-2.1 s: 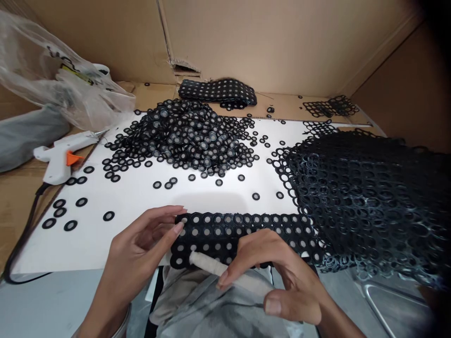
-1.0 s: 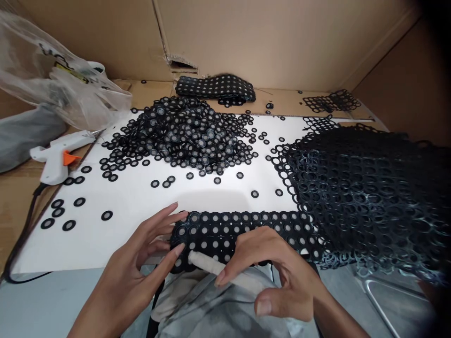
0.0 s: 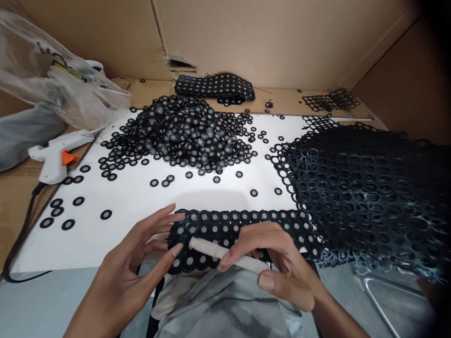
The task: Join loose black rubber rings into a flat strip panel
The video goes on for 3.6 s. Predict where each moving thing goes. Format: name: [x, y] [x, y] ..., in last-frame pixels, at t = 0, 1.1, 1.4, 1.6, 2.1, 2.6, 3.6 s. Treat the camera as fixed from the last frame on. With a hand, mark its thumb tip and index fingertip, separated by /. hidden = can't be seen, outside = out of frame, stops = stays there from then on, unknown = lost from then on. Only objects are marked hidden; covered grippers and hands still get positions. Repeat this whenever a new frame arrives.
white pen-style craft knife: [232, 257] [227, 254] [232, 243] [230, 245] [243, 234] [244, 243] [252, 245]
right hand: [253, 292]/[219, 271] [247, 284]/[218, 264] [256, 273]/[227, 255] [254, 273]/[225, 256] [271, 233]/[248, 241] [269, 234]/[247, 251] [277, 227]/[254, 255]

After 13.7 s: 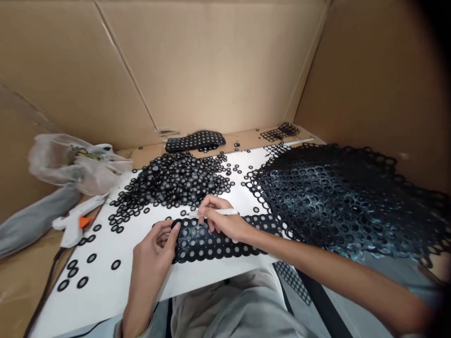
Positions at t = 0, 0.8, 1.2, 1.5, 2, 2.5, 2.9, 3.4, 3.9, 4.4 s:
black rubber ring strip panel: [225, 238] [216, 237] [215, 240] [215, 239] [215, 237] [215, 238] [215, 239] [212, 239] stops
white pen-style craft knife: [215, 212] [198, 220] [197, 225] [203, 220] [205, 220] [206, 221] [200, 227] [210, 220] [215, 217] [213, 222]
left hand: [181, 226]/[174, 228] [166, 230]/[168, 229] [168, 232]/[170, 230] stops
right hand: [198, 210]/[201, 214] [189, 222]/[188, 218] [185, 226]/[185, 224] [194, 222]/[191, 216] [195, 223]/[189, 220] [195, 221]/[192, 220] [189, 229]/[185, 227] [200, 222]/[193, 219] [207, 218]/[202, 215] [203, 225]/[198, 224]

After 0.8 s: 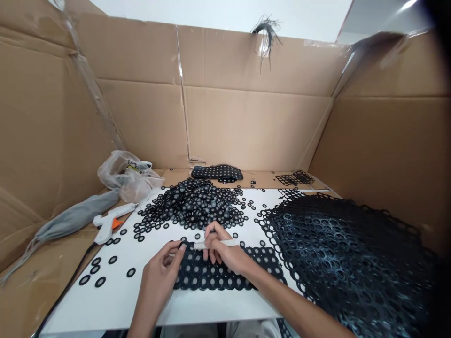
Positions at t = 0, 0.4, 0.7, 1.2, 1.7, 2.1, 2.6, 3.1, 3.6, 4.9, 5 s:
black rubber ring strip panel: [227, 268] [227, 270] [226, 270] [227, 267] [226, 268] [227, 269] [223, 269] [224, 268] [222, 268] [217, 267] [218, 267]
white pen-style craft knife: [214, 244] [213, 248] [219, 245] [220, 245] [222, 247] [216, 251] [224, 247] [230, 245] [228, 250] [239, 247] [239, 248]
right hand: [206, 244]/[206, 239] [203, 247]/[203, 244] [211, 245]/[209, 239] [212, 246]/[207, 241] [212, 245]/[210, 242] [205, 251]/[203, 247] [215, 247]/[209, 242] [222, 244]/[219, 240] [218, 250]/[213, 248] [226, 244]/[223, 244] [226, 244]/[223, 243]

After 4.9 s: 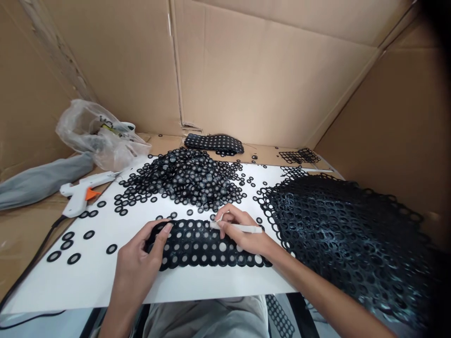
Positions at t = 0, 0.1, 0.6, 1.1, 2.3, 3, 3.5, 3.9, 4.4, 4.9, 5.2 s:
black rubber ring strip panel: [209, 245] [210, 245] [199, 248] [190, 254] [186, 259] [177, 263] stops
white pen-style craft knife: [235, 227] [235, 228] [241, 233] [245, 236] [243, 239] [262, 262] [254, 268] [270, 272] [255, 272] [273, 274] [276, 281]
left hand: [169, 226]/[167, 227] [171, 227]/[169, 220] [204, 234]/[206, 230] [194, 230]/[197, 238] [182, 236]/[192, 239] [212, 251]/[212, 253] [210, 251]/[213, 258] [208, 249]/[213, 257] [208, 251]/[215, 258] [217, 251]/[225, 249] [229, 251]/[228, 254]
right hand: [220, 223]/[217, 222] [220, 223]/[217, 222] [226, 228]/[219, 223] [229, 230]/[223, 226] [225, 233]/[222, 231] [241, 253]/[235, 243] [234, 258]/[227, 251] [244, 256]/[239, 252] [238, 259]/[230, 253] [250, 257]/[243, 255] [255, 261]/[246, 256]

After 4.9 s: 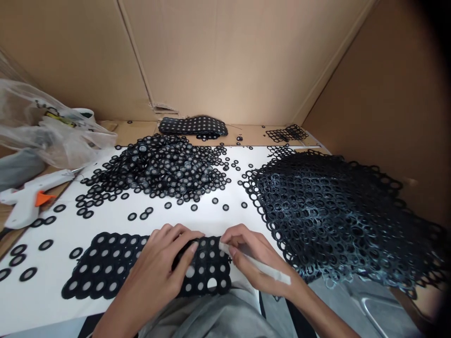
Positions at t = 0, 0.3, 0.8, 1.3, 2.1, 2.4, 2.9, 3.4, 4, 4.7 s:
white pen-style craft knife: [253, 262] [257, 268] [253, 266] [251, 265] [255, 269] [257, 271] [257, 274] [259, 278] [248, 283] [246, 282]
left hand: [195, 245]/[205, 241] [210, 242]/[210, 245] [208, 241]/[210, 246] [208, 239]/[210, 243] [209, 240]/[210, 241] [207, 240]/[208, 242] [205, 239]/[207, 243] stops
right hand: [230, 248]/[224, 246] [236, 250]/[226, 247] [231, 251]/[223, 246] [229, 254]/[224, 247] [231, 254]/[225, 245] [232, 257]/[226, 249] [232, 261]/[226, 256] [230, 263]/[225, 260] [223, 268]/[218, 266] [222, 267]/[217, 265]

